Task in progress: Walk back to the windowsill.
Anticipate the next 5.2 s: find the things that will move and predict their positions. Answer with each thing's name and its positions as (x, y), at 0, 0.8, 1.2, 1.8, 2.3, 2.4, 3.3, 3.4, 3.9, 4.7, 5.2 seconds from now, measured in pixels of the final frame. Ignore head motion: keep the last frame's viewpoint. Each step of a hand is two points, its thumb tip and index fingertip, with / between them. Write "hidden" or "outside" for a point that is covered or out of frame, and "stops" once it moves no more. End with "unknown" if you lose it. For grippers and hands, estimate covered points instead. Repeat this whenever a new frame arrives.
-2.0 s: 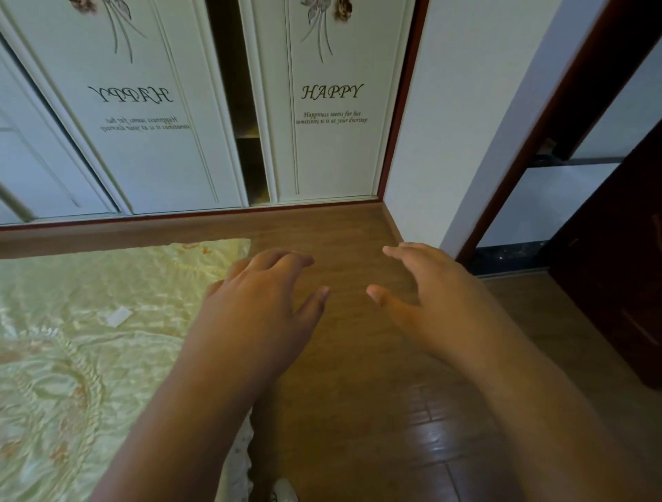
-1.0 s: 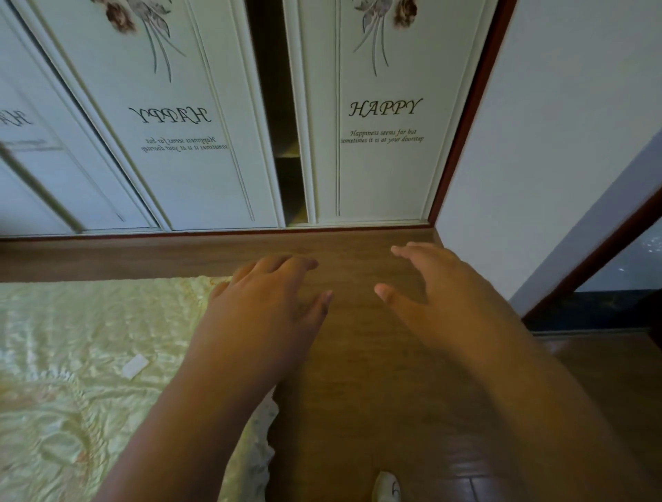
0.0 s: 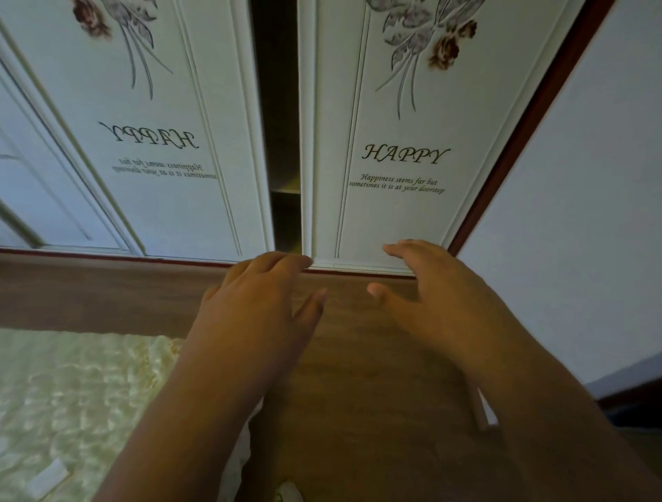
left hand: (327, 290)/(316, 254) (242, 185)/(231, 168) (271, 129)/(251, 117) (249, 111)/(230, 106) (166, 87)/(147, 81) (144, 87)/(123, 83) (58, 51)/(29, 49) (58, 47)/(29, 46) (25, 57)/outside outside outside
right hand: (369, 283)/(384, 238) (271, 185)/(281, 160) (283, 128)/(282, 113) (261, 112)/(260, 102) (183, 90)/(182, 78) (160, 89)/(158, 78) (66, 54)/(45, 41) (64, 50)/(43, 38) (35, 58)/(16, 47) outside outside

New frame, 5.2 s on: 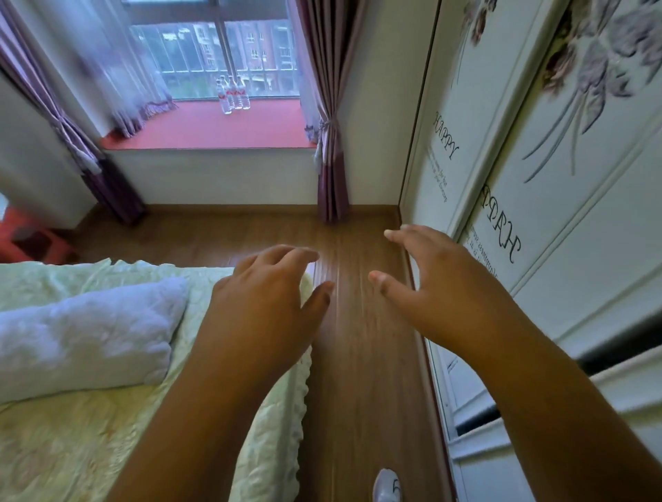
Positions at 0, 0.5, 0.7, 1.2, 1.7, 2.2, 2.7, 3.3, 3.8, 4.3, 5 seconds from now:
left hand: (337, 279)/(322, 246) (369, 196)/(353, 180) (358, 182)/(348, 169) (323, 130)/(320, 123) (313, 106)/(307, 101) (327, 83)/(317, 81) (324, 61)/(319, 58) (280, 51)/(274, 47) (267, 37)/(257, 35) (260, 36)/(249, 36) (199, 38)/(190, 39)
right hand: (374, 272)/(387, 225) (392, 196)/(399, 165) (383, 181)/(392, 157) (347, 133)/(360, 115) (334, 109)/(342, 95) (341, 82)/(343, 69) (338, 64)/(342, 55) (290, 51)/(292, 41) (273, 36)/(267, 27) (265, 34)/(259, 26) (209, 41)/(206, 33)

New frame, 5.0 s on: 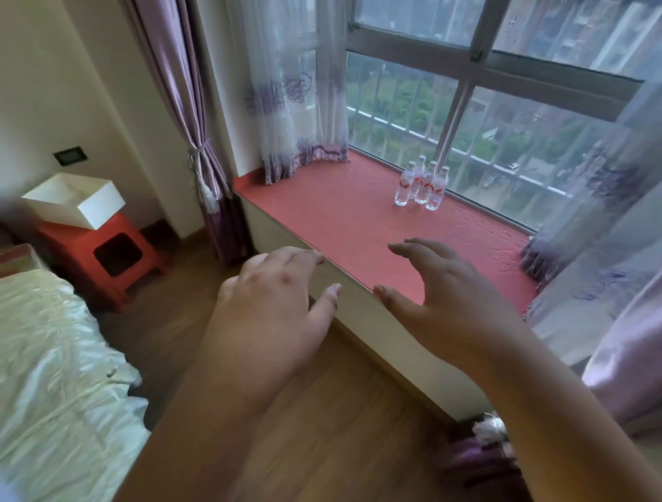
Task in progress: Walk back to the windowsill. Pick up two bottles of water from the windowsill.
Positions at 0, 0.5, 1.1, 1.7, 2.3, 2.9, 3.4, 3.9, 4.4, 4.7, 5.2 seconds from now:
clear water bottle with red label: (404, 185) (404, 185) (404, 185) (404, 185) (404, 185) (404, 185) (404, 185) (404, 185) (409, 184) (408, 188) (398, 198)
clear water bottle with loose red label: (438, 189) (438, 189) (438, 189) (438, 189) (438, 189) (438, 189) (438, 189) (438, 189) (437, 188) (435, 193) (414, 209)
left hand: (339, 279)/(325, 246) (267, 221)/(259, 203) (283, 139)/(273, 129) (279, 94)/(279, 87) (336, 96)/(339, 90) (393, 92)/(395, 87) (414, 102)/(417, 100) (414, 143)/(420, 140) (413, 164)/(418, 162) (410, 167)/(416, 165) (401, 177)/(405, 174)
right hand: (376, 282)/(389, 233) (301, 218)/(309, 187) (297, 135)/(301, 118) (302, 102)/(315, 91) (358, 109)/(373, 103) (412, 96)/(424, 92) (433, 106)/(446, 103) (434, 149)/(448, 147) (435, 167)/(448, 162) (440, 172)/(439, 174) (420, 187)/(420, 185)

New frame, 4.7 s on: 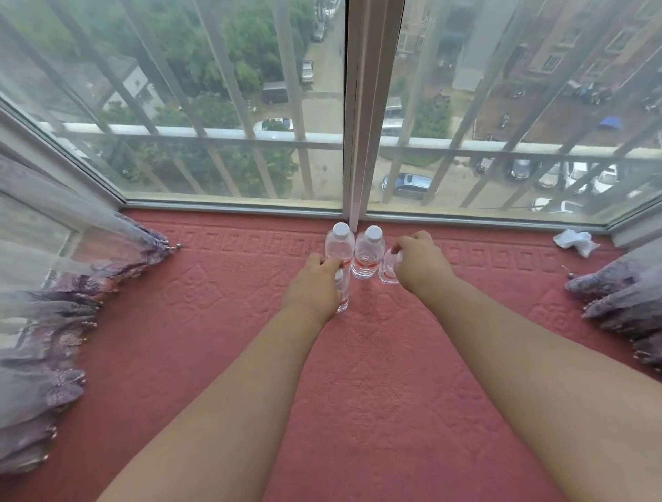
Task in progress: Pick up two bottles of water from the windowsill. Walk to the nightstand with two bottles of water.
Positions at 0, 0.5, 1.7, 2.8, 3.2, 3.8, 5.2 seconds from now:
clear water bottle with red label: (339, 288) (340, 335) (333, 411) hidden hidden hidden hidden
clear water bottle with loose red label: (391, 265) (388, 346) (388, 399) hidden hidden hidden hidden
left hand: (336, 289)/(341, 266) (338, 343)/(342, 329) (349, 457)/(336, 401) unknown
right hand: (403, 259)/(396, 252) (400, 354)/(392, 341) (381, 449)/(396, 403) unknown

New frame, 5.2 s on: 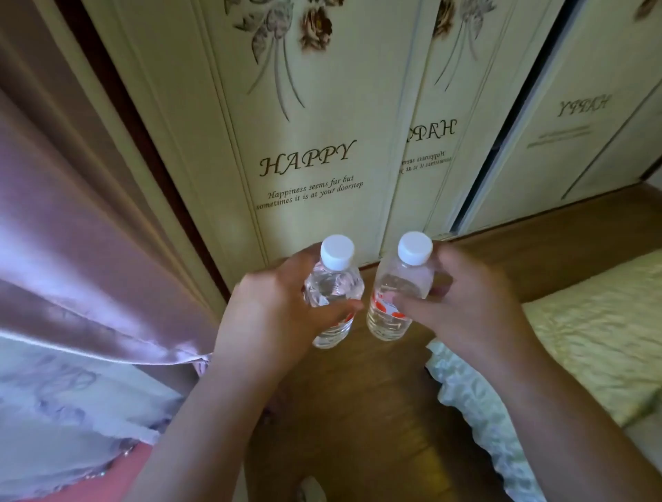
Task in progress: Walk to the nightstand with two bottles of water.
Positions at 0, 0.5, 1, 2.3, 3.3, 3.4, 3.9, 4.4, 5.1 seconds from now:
clear water bottle with red label: (333, 294) (332, 229) (393, 145) (481, 89) (604, 77) (616, 78) (650, 72) (658, 62) outside
clear water bottle with loose red label: (400, 288) (384, 229) (430, 157) (509, 97) (638, 87) (652, 88) outside outside outside
left hand: (361, 306)/(332, 253) (351, 240)/(335, 195) (409, 154)/(391, 122) (487, 93)/(494, 79) (613, 79)/(617, 69) (624, 80)/(629, 70) (657, 73)/outside outside outside
right hand: (386, 298)/(406, 259) (373, 232)/(390, 208) (422, 155)/(435, 136) (501, 93)/(529, 86) (631, 80)/(661, 76) (645, 80)/outside outside outside outside

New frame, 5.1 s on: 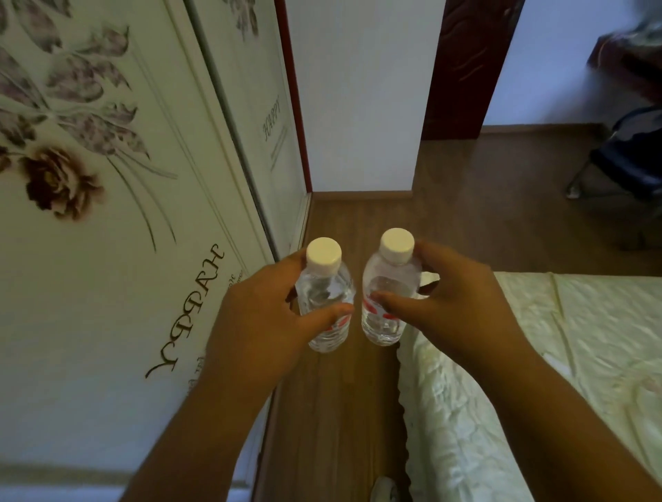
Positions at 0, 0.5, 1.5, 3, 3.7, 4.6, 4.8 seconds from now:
clear water bottle with red label: (325, 297) (349, 221) (314, 121) (374, 56) (440, 47) (541, 24) (550, 26)
clear water bottle with loose red label: (390, 289) (401, 219) (347, 129) (393, 60) (455, 54) (553, 34) (559, 33)
left hand: (350, 312)/(326, 250) (366, 230)/(350, 191) (320, 123)/(316, 108) (378, 52)/(379, 49) (443, 46)/(447, 42) (537, 31)/(558, 12) (544, 31)/(568, 17)
right hand: (373, 292)/(393, 243) (388, 220)/(404, 187) (339, 130)/(354, 114) (386, 60)/(401, 52) (448, 53)/(467, 47) (546, 33)/(572, 26) (553, 32)/(577, 27)

